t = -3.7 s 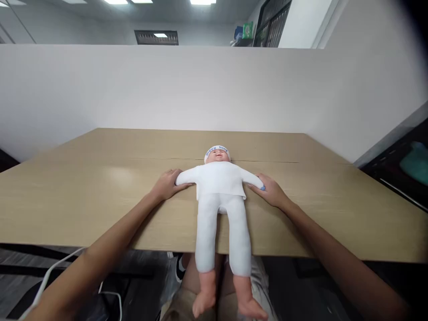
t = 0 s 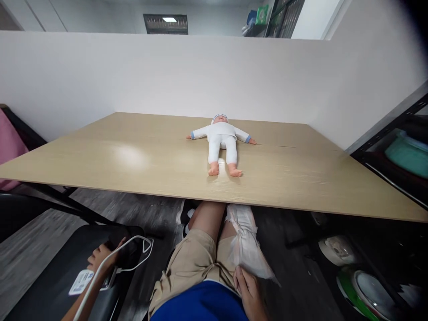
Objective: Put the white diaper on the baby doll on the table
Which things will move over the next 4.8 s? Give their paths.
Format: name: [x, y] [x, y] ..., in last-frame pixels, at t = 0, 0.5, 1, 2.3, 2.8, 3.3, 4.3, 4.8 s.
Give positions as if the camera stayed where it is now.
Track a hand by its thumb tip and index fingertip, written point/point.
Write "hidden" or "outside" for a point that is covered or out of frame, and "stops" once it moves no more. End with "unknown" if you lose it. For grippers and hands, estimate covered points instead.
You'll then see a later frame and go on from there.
baby doll in white outfit: [222, 138] [222, 138] [222, 138] [222, 138] [222, 138] [222, 138] [219, 133] [221, 128]
white diaper: [246, 239] [246, 239] [246, 239] hidden [220, 220] [220, 218] [220, 202] [217, 171]
right hand: [237, 268]/[238, 289] [237, 267]/[238, 288] [273, 265]/[271, 268] unknown

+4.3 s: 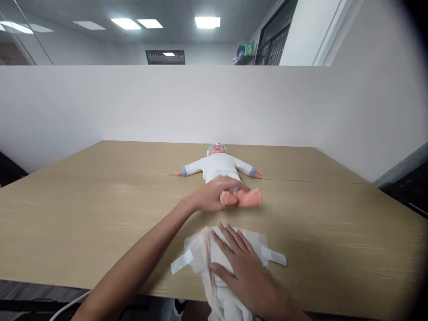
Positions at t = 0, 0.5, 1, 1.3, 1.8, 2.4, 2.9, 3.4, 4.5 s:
baby doll in white outfit: [220, 173] [222, 166] [222, 164] [220, 165] [217, 167] [218, 173] [218, 175] [218, 175] [218, 188]
white diaper: [226, 281] [219, 216] [219, 204] [218, 202] [217, 202] [219, 203] [219, 203] [219, 203] [219, 175]
left hand: [240, 206]/[249, 195] [232, 156]/[231, 147] [232, 158]/[232, 148] [232, 166]/[232, 156] [232, 173]/[233, 162] [212, 205]/[217, 192] [190, 218]/[207, 208] [194, 209]/[209, 203] [211, 158]/[211, 162]
right hand: [213, 265]/[211, 233] [206, 191]/[207, 176] [215, 179]/[214, 172] [228, 185]/[226, 183] [226, 188]/[225, 188] [241, 201]/[228, 192] [252, 208]/[238, 210] [254, 205]/[243, 210] [230, 161]/[227, 165]

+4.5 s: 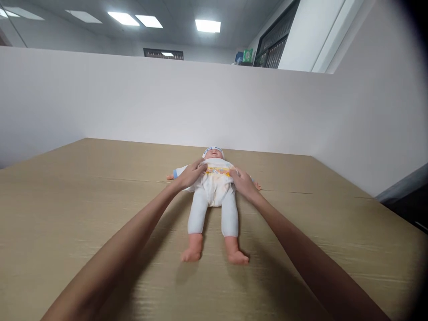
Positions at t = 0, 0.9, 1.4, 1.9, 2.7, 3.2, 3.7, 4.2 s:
white diaper: [216, 185] [216, 207] [215, 212] [215, 215] [213, 209] [212, 216] [213, 214] [216, 212]
left hand: [208, 166]/[208, 170] [209, 175]/[207, 173] [240, 202]/[236, 192] [236, 202]/[234, 187] [184, 202]/[178, 200] [193, 189]/[189, 199] [204, 191]/[198, 190] [212, 234]/[211, 241]
right hand: [230, 170]/[226, 174] [247, 194]/[250, 193] [246, 205]/[252, 207] [231, 188]/[238, 196] [214, 196]/[214, 197] [197, 197]/[207, 197] [206, 190]/[212, 196] [216, 238]/[218, 236]

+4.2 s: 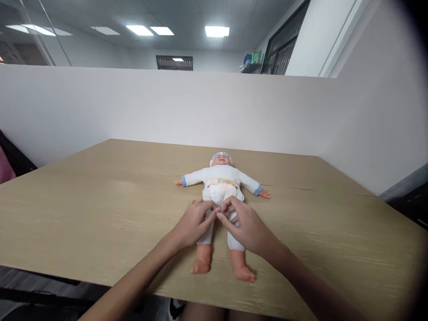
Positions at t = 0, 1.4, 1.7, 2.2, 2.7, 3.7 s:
left hand: [218, 210]/[217, 217] [215, 205]/[206, 201] [215, 206]/[207, 198] [215, 202]/[216, 200] [214, 199]/[215, 200] [203, 191]/[205, 181]
right hand: [221, 212]/[223, 212] [226, 211]/[230, 210] [229, 209]/[231, 208] [229, 210]/[228, 207] [229, 203]/[233, 208] [240, 197]/[237, 183]

